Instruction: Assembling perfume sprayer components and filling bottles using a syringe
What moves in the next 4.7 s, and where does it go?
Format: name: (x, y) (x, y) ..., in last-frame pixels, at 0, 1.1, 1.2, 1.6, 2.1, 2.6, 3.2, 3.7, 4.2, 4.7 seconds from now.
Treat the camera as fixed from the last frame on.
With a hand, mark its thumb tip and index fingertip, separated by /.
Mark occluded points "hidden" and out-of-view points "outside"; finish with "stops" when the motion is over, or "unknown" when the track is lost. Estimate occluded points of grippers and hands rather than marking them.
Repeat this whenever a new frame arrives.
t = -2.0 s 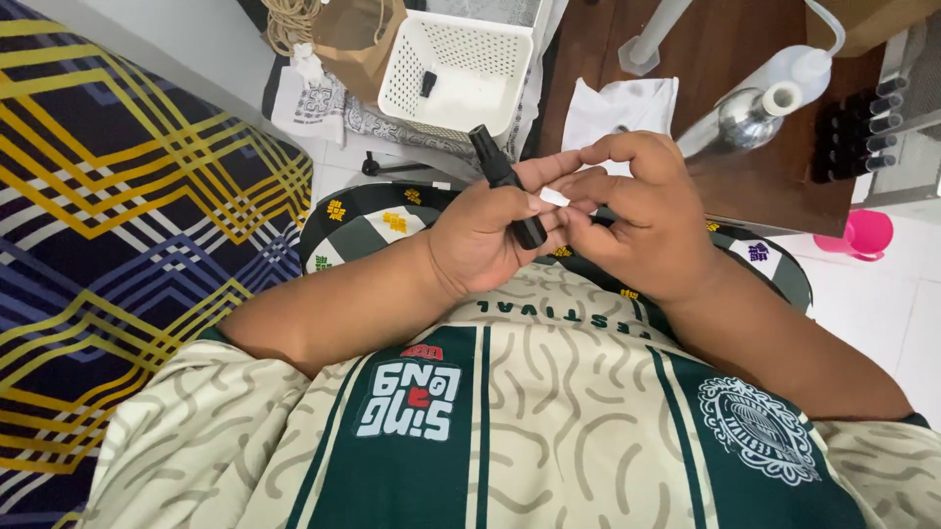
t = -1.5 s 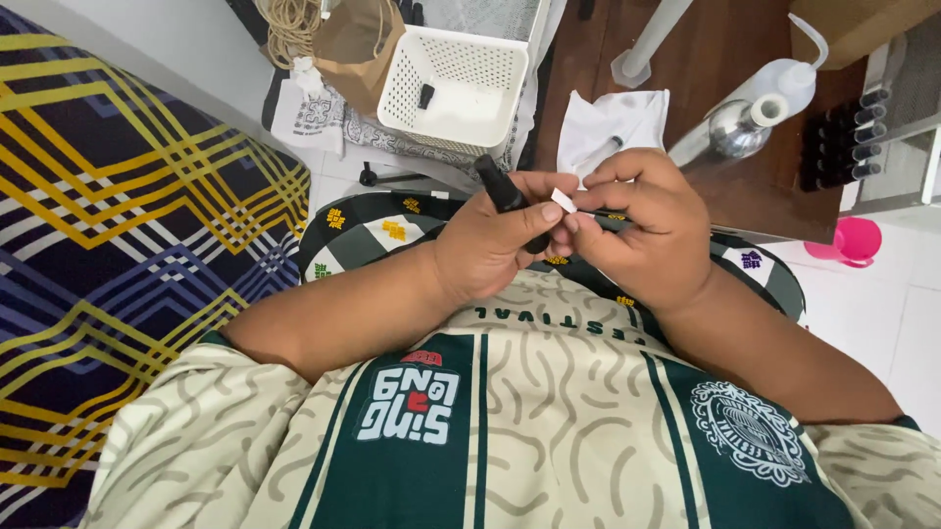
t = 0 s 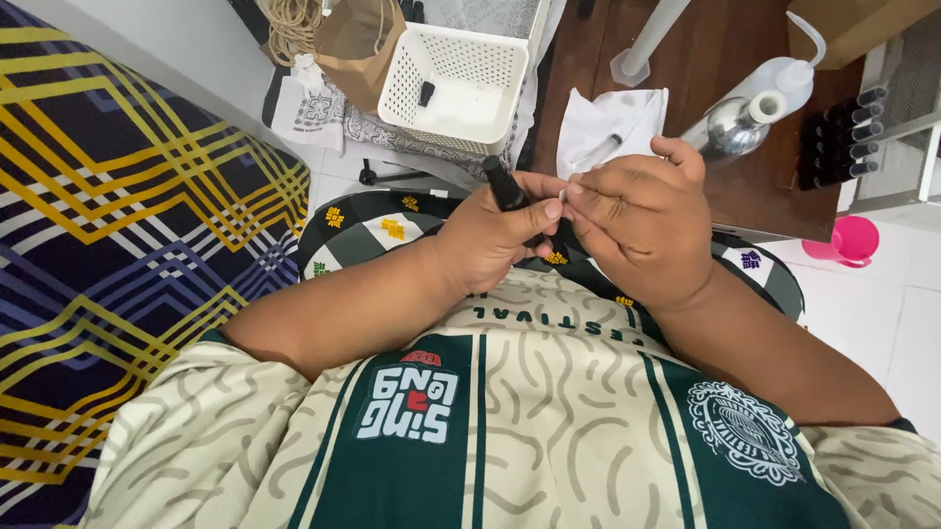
black spray bottle: (513, 198) (513, 196) (513, 196) (520, 201) (502, 191) (503, 191) (517, 184) (527, 186) stops
small black label sticker: (563, 195) (560, 198) (561, 196) (569, 202) (565, 210) (548, 231) (552, 226) (547, 216) stops
white label backing paper: (562, 195) (558, 198) (559, 196) (566, 202) (544, 202) hidden hidden hidden hidden hidden
left hand: (562, 203)/(566, 190) (561, 202)/(564, 193) (560, 203)/(563, 195) (568, 213)/(569, 203) (541, 188)/(551, 184) (542, 191)/(543, 189) (513, 150)/(544, 178) (505, 157)/(544, 179) (543, 225)/(551, 184) (551, 218)/(559, 176)
right hand: (573, 200)/(562, 195) (567, 199)/(568, 197) (568, 200)/(569, 198) (571, 203)/(577, 204) (575, 213)/(586, 217) (556, 219)/(557, 216) (559, 224)/(564, 222) (557, 211)/(559, 213) stops

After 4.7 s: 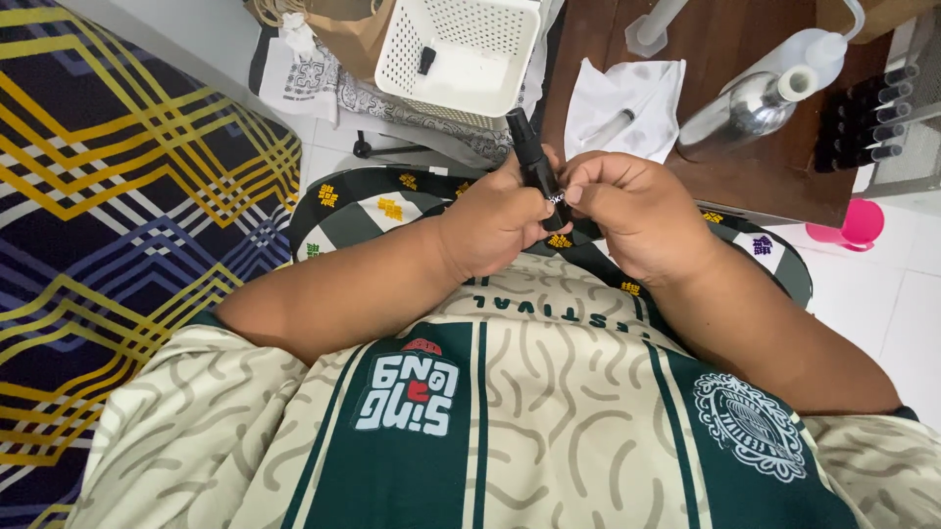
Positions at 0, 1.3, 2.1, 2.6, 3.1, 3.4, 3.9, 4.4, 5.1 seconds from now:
black spray bottle: (537, 169) (497, 160) (535, 182) (527, 189) (547, 196) (577, 221) (695, 135) (701, 115) (681, 104)
small black label sticker: (554, 198) (497, 193) (513, 212) (523, 225) (552, 246) (567, 258) hidden hidden hidden
left hand: (557, 202)/(566, 158) (474, 124)/(521, 159) (526, 157)/(585, 169) (519, 154)/(549, 189) (556, 234)/(578, 200) (566, 252)/(595, 230) (480, 161)/(505, 149) (349, 102)/(366, 102) (284, 42)/(288, 38)
right hand: (566, 194)/(570, 199) (510, 294)/(501, 189) (542, 305)/(508, 227) (566, 283)/(527, 225) (623, 184)/(588, 113) (605, 194)/(564, 182) (765, 74)/(691, 124) (752, 56)/(701, 102) (732, 46)/(686, 90)

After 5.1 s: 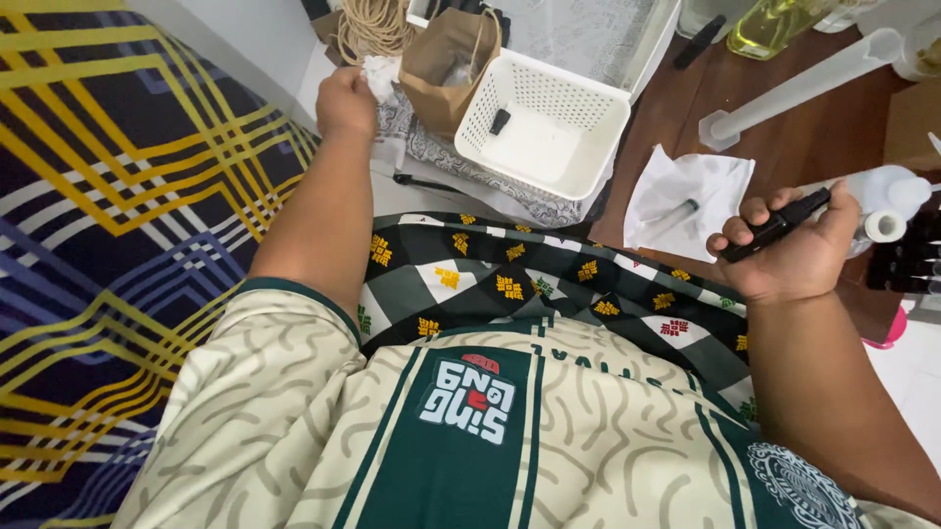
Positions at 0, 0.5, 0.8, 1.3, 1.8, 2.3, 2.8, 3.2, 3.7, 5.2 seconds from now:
black spray bottle: (775, 225) (720, 160) (719, 91) (698, 75) (693, 62) stops
silver aluminium bottle: (856, 235) (856, 235) (856, 235) (856, 235) (856, 235) (856, 235) (856, 235) (856, 235) (835, 246) (578, 223)
round screw cap: (884, 226) (884, 226) (884, 226) (884, 226) (884, 226) (884, 226) (884, 226) (884, 226) (885, 235) (682, 221)
left hand: (360, 77)/(363, 72) (373, 89)/(367, 73) (370, 94)/(359, 87) (355, 90)/(337, 75) (360, 93)/(340, 77) (350, 81)/(336, 70) (363, 77)/(366, 66) (432, 160)/(436, 162) (517, 190)/(546, 194) (500, 193)/(537, 225)
right hand: (836, 182)/(780, 211) (716, 159)/(726, 144) (717, 103)/(719, 80) (706, 77)/(719, 64) (695, 70)/(713, 57) (684, 109)/(671, 106) (726, 234)/(736, 245) (857, 223)/(899, 212) (848, 234)/(893, 218) (676, 219)/(683, 204)

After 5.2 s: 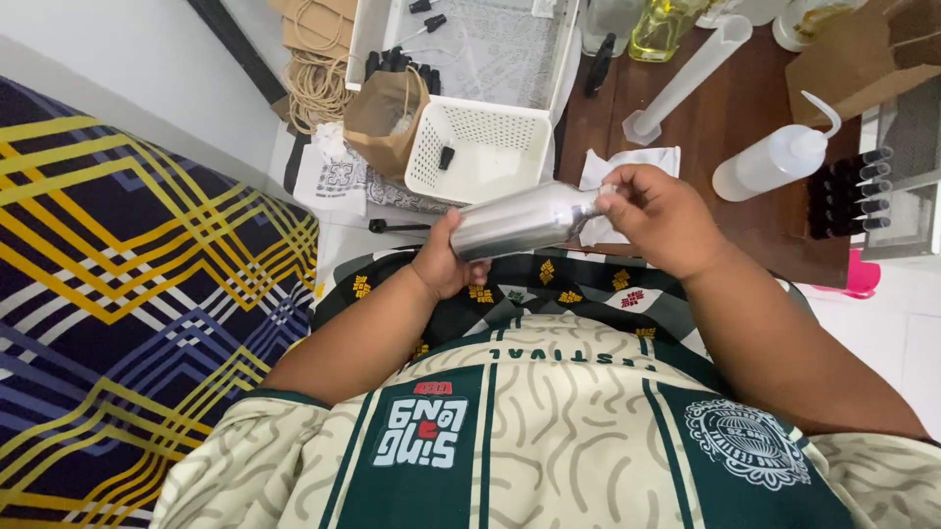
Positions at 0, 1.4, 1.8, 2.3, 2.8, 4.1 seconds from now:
silver aluminium bottle: (522, 220) (515, 230) (514, 232) (504, 222) (498, 214) (504, 214)
round screw cap: (607, 198) (596, 212) (597, 223) (643, 180) (673, 198) (661, 204)
clear plastic syringe: (614, 209) (614, 209) (614, 209) (614, 209) (614, 209) (732, 143)
left hand: (454, 211)/(496, 235) (448, 212)/(485, 235) (449, 215)/(485, 235) (440, 211)/(477, 230) (429, 205)/(479, 228) (439, 211)/(488, 225)
right hand: (605, 199)/(608, 185) (592, 229)/(592, 199) (590, 245)/(585, 204) (634, 206)/(643, 172) (659, 210)/(670, 191) (736, 139)/(764, 146)

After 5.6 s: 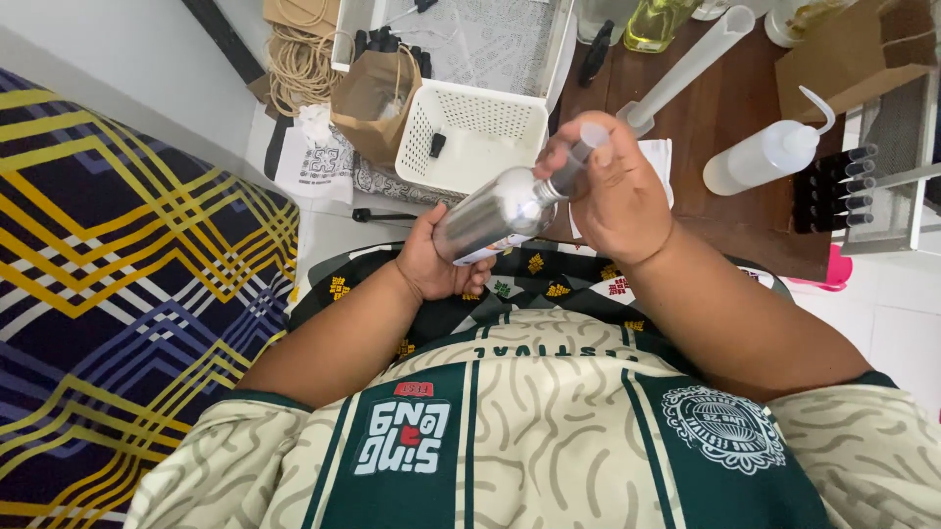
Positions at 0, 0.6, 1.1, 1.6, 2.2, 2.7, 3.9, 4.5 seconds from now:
silver aluminium bottle: (493, 217) (503, 230) (581, 212) (599, 213) (606, 225) hidden (605, 228) (604, 214)
clear plastic syringe: (573, 163) (569, 185) (626, 187) (629, 195) (631, 207) (631, 204) (637, 187) (843, 118)
left hand: (434, 205)/(490, 243) (452, 212)/(498, 261) (457, 216)/(503, 240) (576, 239)/(572, 223) (628, 202)/(611, 188) (638, 208)/(623, 200) (650, 194)/(643, 176) (446, 186)/(488, 189)
right hand: (600, 153)/(573, 133) (592, 184)/(551, 168) (626, 193)/(615, 173) (624, 205)/(617, 181) (633, 198)/(616, 192) (631, 203)/(619, 208) (630, 205)/(620, 188) outside/(828, 98)

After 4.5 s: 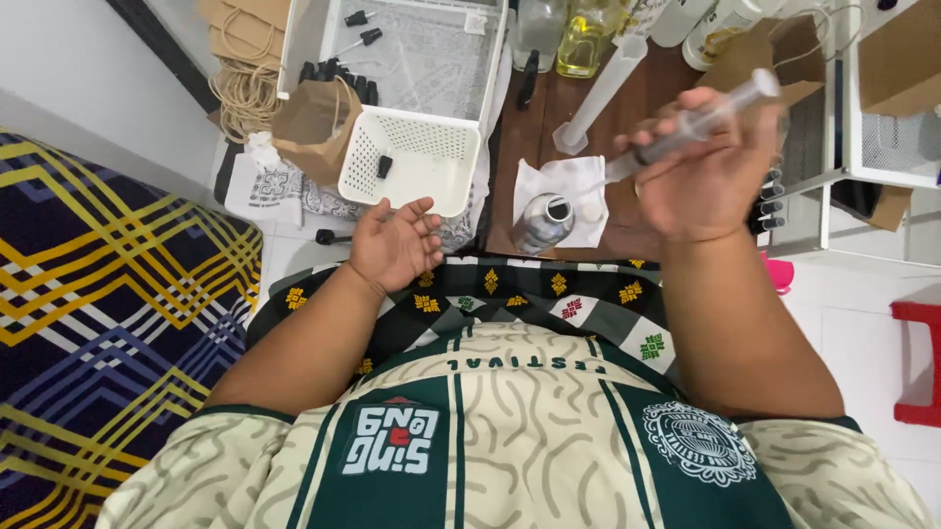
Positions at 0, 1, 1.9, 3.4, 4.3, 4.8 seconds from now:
clear plastic syringe: (694, 125) (791, 30) (789, 36) (753, 42) (639, 150) (627, 185)
left hand: (388, 203)/(430, 205) (356, 200)/(402, 199) (354, 200)/(396, 202) (356, 201)/(392, 203) (352, 201)/(391, 201) (345, 207)/(391, 205)
right hand: (777, 108)/(690, 108) (859, 7)/(842, 20) (864, 17)/(842, 19) (828, 17)/(810, 33) (672, 135)/(653, 141) (664, 177)/(658, 175)

